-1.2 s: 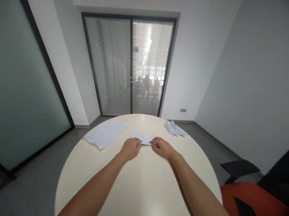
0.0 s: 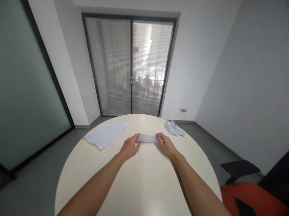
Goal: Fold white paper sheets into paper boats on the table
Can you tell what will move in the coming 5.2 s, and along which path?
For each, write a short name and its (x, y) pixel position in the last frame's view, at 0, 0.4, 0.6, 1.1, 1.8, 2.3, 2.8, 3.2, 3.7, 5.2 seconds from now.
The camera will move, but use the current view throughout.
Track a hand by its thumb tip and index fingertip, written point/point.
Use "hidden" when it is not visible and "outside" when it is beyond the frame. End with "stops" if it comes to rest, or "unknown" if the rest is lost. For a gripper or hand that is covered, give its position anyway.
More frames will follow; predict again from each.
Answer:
white folded paper sheet: (146, 138) (147, 137) (146, 139) (147, 141) (148, 141) (150, 142) (150, 142) (147, 142) (144, 145) (147, 144)
left hand: (139, 143)/(141, 135) (139, 138)/(139, 131) (138, 137)/(137, 129) (135, 142)/(136, 132) (136, 141)/(138, 134) (141, 147)/(143, 138) (141, 147)/(143, 139) (144, 145)/(143, 140) (141, 147)/(140, 142) (145, 153)/(147, 145)
right hand: (157, 137)/(155, 137) (158, 136)/(156, 135) (158, 136)/(156, 135) (159, 138)/(157, 137) (160, 139)/(160, 138) (161, 140)/(161, 141) (160, 140)/(159, 141) (154, 142)/(154, 143) (152, 147)/(151, 148) (146, 151)/(150, 139)

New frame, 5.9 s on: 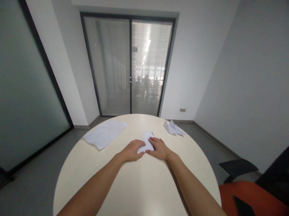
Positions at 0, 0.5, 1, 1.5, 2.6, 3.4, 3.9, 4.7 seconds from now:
left hand: (144, 153)/(146, 145) (145, 152)/(145, 144) (141, 153)/(145, 143) (143, 154)/(146, 145) (144, 156)/(149, 153) (143, 154)/(148, 149) (138, 144)/(137, 140) (133, 144)/(136, 136)
right hand: (146, 152)/(148, 139) (147, 152)/(148, 139) (147, 152)/(149, 139) (148, 153)/(148, 140) (152, 145)/(152, 139) (152, 144)/(152, 140) (158, 141)/(156, 139) (158, 144)/(155, 134)

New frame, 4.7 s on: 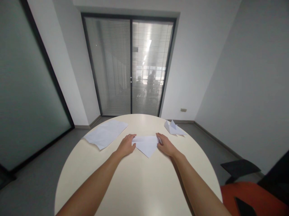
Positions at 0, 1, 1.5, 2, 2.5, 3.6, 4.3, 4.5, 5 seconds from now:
left hand: (134, 144)/(136, 136) (137, 145)/(139, 146) (144, 148)/(143, 145) (145, 147)/(144, 141) (147, 150)/(145, 142) (144, 149)/(143, 142) (144, 147)/(143, 143) (144, 146)/(143, 143) (145, 150)/(144, 142)
right hand: (159, 144)/(156, 134) (160, 146)/(152, 144) (153, 144)/(150, 144) (146, 149)/(145, 140) (149, 146)/(149, 139) (156, 145)/(154, 143) (154, 145)/(152, 144) (155, 145)/(152, 144) (156, 142)/(154, 142)

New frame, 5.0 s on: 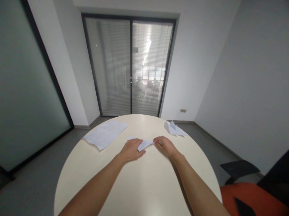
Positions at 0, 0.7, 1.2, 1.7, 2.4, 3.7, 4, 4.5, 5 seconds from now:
white folded paper sheet: (144, 144) (147, 138) (146, 137) (146, 140) stops
left hand: (145, 151)/(144, 142) (135, 140)/(137, 140) (134, 140)/(136, 138) (134, 141)/(136, 141) (141, 145)/(138, 147) (144, 149)/(142, 141) stops
right hand: (156, 142)/(154, 143) (159, 139)/(158, 139) (158, 141)/(157, 140) (159, 143)/(156, 140) (159, 143)/(154, 143) (145, 147)/(148, 139) (145, 148)/(147, 139) (145, 147)/(147, 139) (147, 147)/(148, 138)

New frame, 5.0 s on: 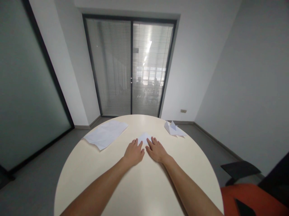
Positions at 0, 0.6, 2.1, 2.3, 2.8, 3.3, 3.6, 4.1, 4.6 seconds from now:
left hand: (143, 149)/(142, 141) (137, 143)/(139, 145) (136, 138)/(137, 136) (134, 138)/(135, 135) (137, 140)/(138, 136) (137, 141)/(137, 138) (138, 139)/(140, 137) (141, 145)/(143, 141) (143, 149)/(144, 143)
right hand: (146, 147)/(148, 139) (152, 144)/(151, 138) (158, 135)/(156, 133) (155, 136)/(153, 135) (150, 137)/(148, 135) (146, 144)/(142, 140) (147, 148)/(142, 143) (146, 149)/(142, 149) (149, 149)/(147, 143)

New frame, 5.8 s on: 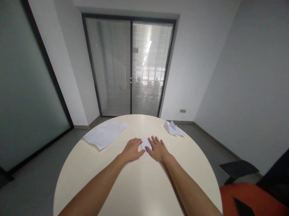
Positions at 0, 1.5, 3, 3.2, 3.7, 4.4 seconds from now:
right hand: (145, 147)/(149, 138) (147, 151)/(145, 142) (147, 150)/(147, 140) (147, 151)/(145, 141) (146, 153)/(144, 142) (148, 146)/(147, 149)

